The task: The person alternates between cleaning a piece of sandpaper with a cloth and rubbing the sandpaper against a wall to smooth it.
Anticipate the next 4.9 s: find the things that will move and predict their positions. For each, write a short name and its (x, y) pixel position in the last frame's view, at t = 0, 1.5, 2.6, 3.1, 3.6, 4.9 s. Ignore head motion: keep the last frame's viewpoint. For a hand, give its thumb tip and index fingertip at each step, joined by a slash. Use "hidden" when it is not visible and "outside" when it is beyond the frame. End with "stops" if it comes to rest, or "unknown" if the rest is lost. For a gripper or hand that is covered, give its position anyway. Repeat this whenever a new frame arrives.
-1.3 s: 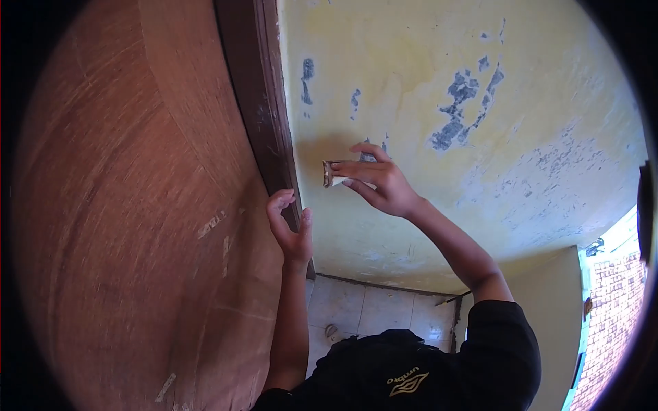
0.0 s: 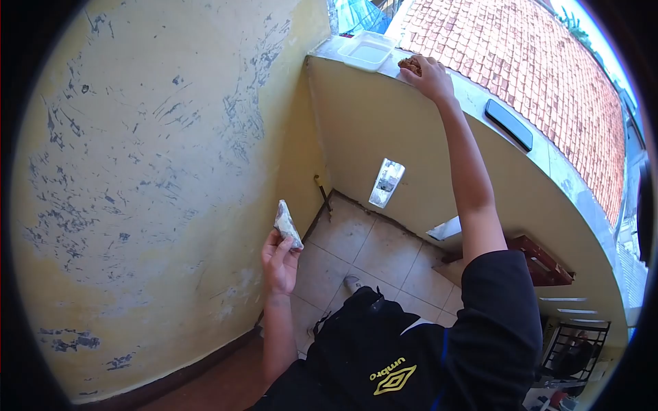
folded piece of sandpaper: (287, 225) (259, 223) (261, 243) (242, 251) (235, 262) outside
crumpled orange-brown cloth: (410, 65) (223, 278) (224, 279) (201, 288) (209, 324) outside
left hand: (289, 238)/(284, 227) (246, 238)/(255, 237) (245, 241)/(256, 242) (219, 282)/(242, 249) (219, 279)/(225, 251) outside
right hand: (409, 67)/(421, 55) (263, 244)/(271, 238) (253, 233)/(266, 226) (237, 237)/(249, 231) (250, 288)/(254, 276) (151, 404)/(143, 396)

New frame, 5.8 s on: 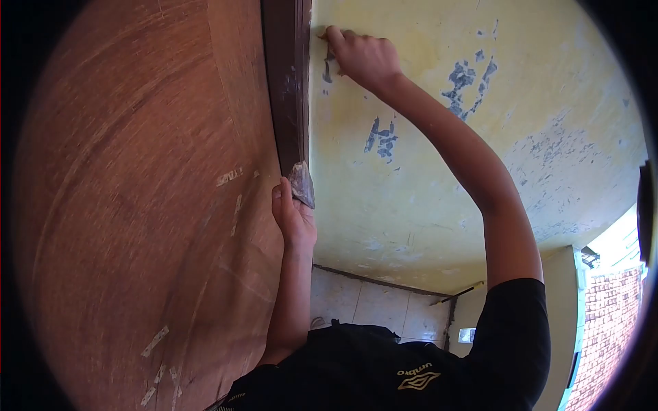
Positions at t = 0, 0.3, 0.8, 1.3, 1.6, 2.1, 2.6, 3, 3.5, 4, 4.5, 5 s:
folded piece of sandpaper: (301, 185) (292, 178) (297, 185) (299, 203) (343, 231) (449, 262) (502, 265) (489, 264) (452, 262) (382, 253) (344, 207) (326, 100)
crumpled orange-brown cloth: (328, 39) (315, 140) (344, 31) (357, 239) (397, 310) (508, 317) (585, 310) (582, 314) (582, 314) (582, 314) (582, 314) hidden
left hand: (279, 180)/(289, 180) (269, 176)/(279, 170) (275, 182)/(284, 179) (279, 198)/(288, 195) (328, 220)/(341, 217) (445, 246)/(452, 250) (499, 251)/(506, 254) (482, 250)/(490, 251) (436, 249)/(449, 248) (361, 241)/(373, 243) (315, 212)/(327, 212) (304, 172)/(305, 171)
right hand: (334, 47)/(338, 38) (325, 146)/(323, 140) (342, 40)/(349, 34) (354, 240)/(363, 240) (399, 301)/(396, 305) (512, 315)/(507, 315) (581, 308)/(584, 314) (578, 296)/(587, 298) (458, 269)/(451, 256) (390, 259)/(381, 246) (345, 218)/(339, 204) (338, 113)/(323, 108)

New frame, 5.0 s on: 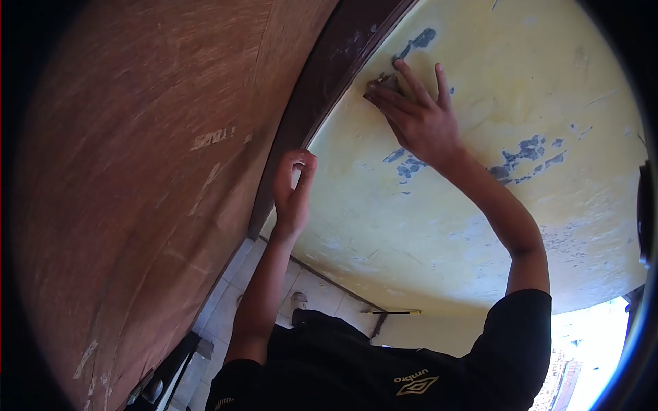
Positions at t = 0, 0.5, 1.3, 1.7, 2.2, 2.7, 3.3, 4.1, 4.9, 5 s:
folded piece of sandpaper: (383, 87) (376, 86) (365, 114) (369, 106) (382, 90) (377, 91) (359, 118) (364, 117) (360, 115) (377, 97)
left hand: (314, 162)/(315, 159) (341, 137)/(334, 120) (365, 153)/(335, 110) (358, 161)/(321, 104) (369, 158)/(336, 106) (370, 154)/(335, 106) (369, 161)/(335, 113) stops
right hand: (389, 110)/(374, 95) (385, 106)/(373, 100) (369, 131)/(358, 122) (375, 121)/(365, 110) (383, 114)/(374, 101) (378, 114)/(367, 105) (360, 135)/(355, 126) (367, 133)/(359, 125) (369, 127)/(361, 116) (381, 110)/(374, 97)

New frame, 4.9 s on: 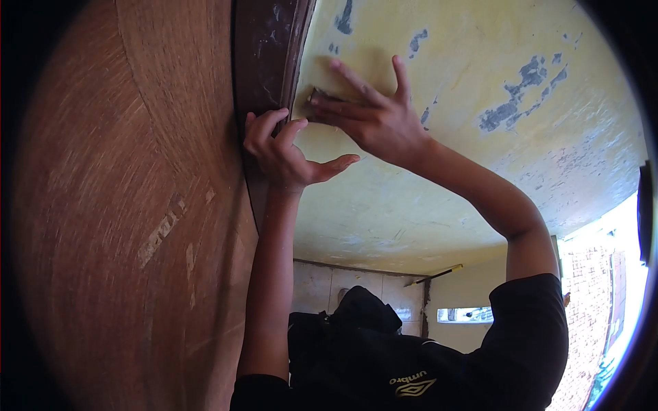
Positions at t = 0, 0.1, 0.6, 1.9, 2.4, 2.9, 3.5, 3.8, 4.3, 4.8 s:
folded piece of sandpaper: (324, 105) (336, 76) (345, 106) (321, 83) (321, 87) (346, 83) (349, 169) (366, 245) (427, 278) (487, 290)
left hand: (358, 157)/(302, 122) (355, 156)/(299, 120) (356, 156)/(301, 121) (357, 151)/(304, 117) (352, 144)/(302, 115) (353, 144)/(301, 115) (356, 193)/(297, 156) (339, 287)/(332, 282) (412, 293)/(408, 275) (481, 297)/(479, 291)
right hand: (341, 115)/(326, 105) (347, 89)/(331, 77) (355, 115)/(340, 109) (339, 97)/(323, 91) (339, 108)/(319, 101) (369, 90)/(347, 86) (365, 182)/(346, 175) (370, 253)/(361, 248) (438, 279)/(427, 276) (494, 293)/(487, 289)

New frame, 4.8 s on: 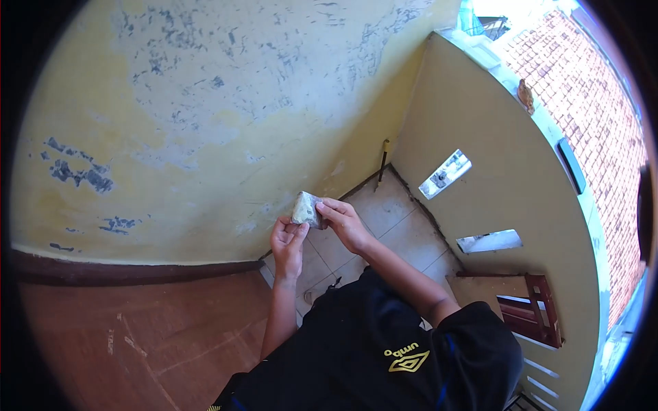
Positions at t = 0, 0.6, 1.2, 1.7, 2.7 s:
folded piece of sandpaper: (307, 210) (356, 173) (351, 171) (349, 178) (340, 178)
crumpled orange-brown cloth: (525, 97) (523, 90) (384, 169) (376, 184) (361, 188)
left hand: (303, 225)/(294, 220) (358, 185)/(348, 170) (355, 186)/(350, 168) (352, 193)/(353, 178) (330, 186)/(341, 168)
right hand: (319, 206)/(309, 207) (518, 94)/(523, 84) (395, 180)/(386, 150) (363, 180)/(373, 174) (353, 183)/(360, 169)

